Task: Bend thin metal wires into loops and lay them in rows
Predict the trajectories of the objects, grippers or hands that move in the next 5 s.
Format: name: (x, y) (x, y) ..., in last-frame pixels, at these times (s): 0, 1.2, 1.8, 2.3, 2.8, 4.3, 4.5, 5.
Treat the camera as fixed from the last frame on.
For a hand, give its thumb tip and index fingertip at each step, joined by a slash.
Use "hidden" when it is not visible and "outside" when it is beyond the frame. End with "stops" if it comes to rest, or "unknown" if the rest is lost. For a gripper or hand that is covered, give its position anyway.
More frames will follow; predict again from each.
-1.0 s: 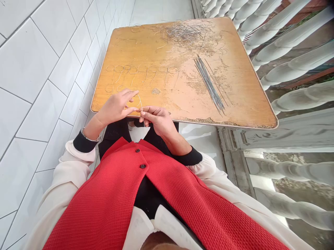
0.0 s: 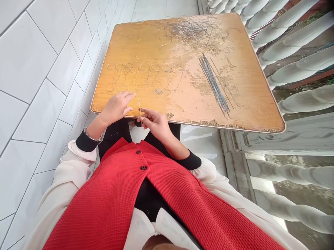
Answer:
thin metal wire: hidden hidden hidden hidden hidden (156, 89) (158, 93) (147, 116)
left hand: (130, 107)/(135, 95) (129, 107)/(133, 103) (134, 111)/(137, 108) (131, 113)/(137, 110) (130, 114)/(137, 111) (153, 97)/(158, 96) (152, 98)/(154, 98) (151, 99)/(150, 102)
right hand: (139, 118)/(136, 110) (140, 115)/(136, 112) (143, 113)/(140, 107) (178, 43)/(176, 47) unknown

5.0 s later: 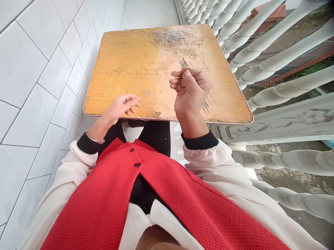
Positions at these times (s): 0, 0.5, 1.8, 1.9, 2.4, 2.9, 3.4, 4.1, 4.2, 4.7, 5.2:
thin metal wire: (138, 116) (136, 96) (139, 94) (139, 94) (134, 92) (135, 91) (136, 91) (139, 86) (140, 86) (142, 84) (143, 81)
left hand: (140, 100)/(140, 103) (124, 93)/(125, 97) (130, 90)/(132, 92) (129, 89)/(130, 91) (128, 93)/(129, 96) (130, 95)/(130, 97) (130, 94)/(132, 96) (130, 93)/(129, 95) (130, 93)/(129, 95) (133, 94)/(132, 95) (129, 96)/(127, 82)
right hand: (185, 68)/(183, 73) (166, 97)/(160, 87) (136, 98)/(134, 99) (136, 99)/(134, 101) (135, 99)/(132, 94) (139, 94)/(135, 94) (139, 93)/(133, 93) (140, 93)/(138, 96) (142, 90)/(140, 95) (140, 88)/(138, 92) (139, 90)/(139, 95)

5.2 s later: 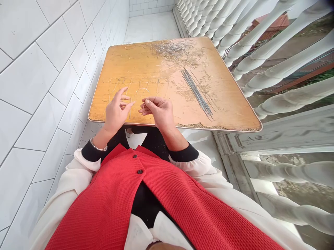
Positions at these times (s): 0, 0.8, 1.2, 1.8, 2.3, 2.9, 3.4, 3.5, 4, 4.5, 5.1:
thin metal wire: (146, 89) (145, 95) (145, 93) (147, 101) (149, 95) (142, 96) (145, 96) (143, 94) (143, 96) (142, 98) (141, 100)
left hand: (131, 103)/(130, 90) (126, 100)/(132, 102) (136, 107)/(138, 109) (142, 106)/(142, 110) (137, 107)/(142, 103) (140, 105)/(137, 108) (135, 100)/(133, 105) (134, 101)/(133, 106) (136, 102)/(133, 107) (137, 99)/(134, 107) (136, 99)/(135, 106)
right hand: (141, 97)/(142, 102) (141, 106)/(140, 105) (147, 100)/(147, 100) (144, 106)/(139, 103) (143, 106)/(140, 105) (144, 109)/(140, 107) (139, 109)/(137, 107) (140, 107)/(139, 107) (139, 109)/(137, 110) (138, 108)/(140, 115) (138, 107)/(142, 116)

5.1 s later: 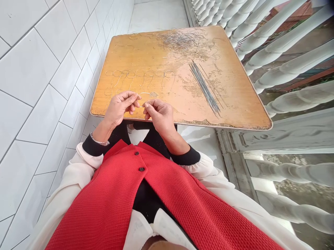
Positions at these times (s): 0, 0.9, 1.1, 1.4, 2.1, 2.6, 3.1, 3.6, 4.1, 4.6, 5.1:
thin metal wire: (146, 94) (144, 97) (144, 97) (144, 94) (141, 96) (140, 98) (141, 95) (139, 92) (140, 92) (141, 102) (145, 96)
left hand: (141, 93)/(139, 100) (144, 96)/(140, 100) (142, 97)/(139, 102) (143, 95)/(139, 101) (137, 99)/(140, 100) (136, 99)/(138, 105) (136, 97)/(136, 102) (130, 98)/(133, 98) (130, 97)/(135, 97) (136, 97)/(136, 97) (130, 96)/(133, 100)
right hand: (142, 101)/(145, 111) (140, 102)/(142, 99) (147, 98)/(143, 100) (146, 93)/(143, 95) (143, 102)/(139, 101) (145, 100)/(139, 102) (145, 99)/(138, 100) (147, 97)/(142, 93) (148, 95)/(141, 95) (146, 95)/(139, 99) (142, 99)/(143, 107)

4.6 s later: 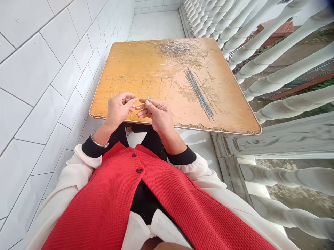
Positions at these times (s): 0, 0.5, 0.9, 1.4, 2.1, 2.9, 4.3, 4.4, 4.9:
thin metal wire: (140, 106) (144, 100) (143, 94) (139, 91) (136, 95) (135, 99) (134, 98) (134, 98) (136, 96)
left hand: (135, 100)/(135, 100) (129, 99)/(131, 103) (132, 96)/(131, 100) (136, 107)/(136, 108) (133, 106)/(133, 107) (135, 104)/(137, 108) (137, 112)/(138, 116) stops
right hand: (145, 99)/(138, 102) (141, 102)/(141, 110) (141, 102)/(141, 108) (141, 102)/(138, 106) (136, 107)/(130, 110) (135, 111)/(134, 101) (137, 97)/(138, 105) (137, 97)/(138, 105) (138, 102)/(140, 107)

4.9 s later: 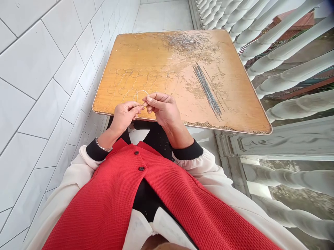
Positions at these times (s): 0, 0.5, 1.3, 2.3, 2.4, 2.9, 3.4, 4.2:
thin metal wire: (141, 91) (141, 91) (130, 97) (131, 83) (131, 83) (128, 80) (132, 83) (132, 84)
left hand: (142, 107)/(143, 110) (142, 106)/(141, 110) (142, 99)/(142, 101) (135, 92)/(135, 92) (134, 93)/(135, 93) (132, 86)/(132, 89) (136, 89)/(134, 92) (136, 91)/(134, 93)
right hand: (143, 97)/(145, 102) (144, 96)/(144, 101) (136, 109)/(134, 104) (130, 109)/(130, 112) (132, 108)/(132, 112) (129, 111)/(130, 114) (137, 115)/(134, 114) (130, 120)/(129, 111)

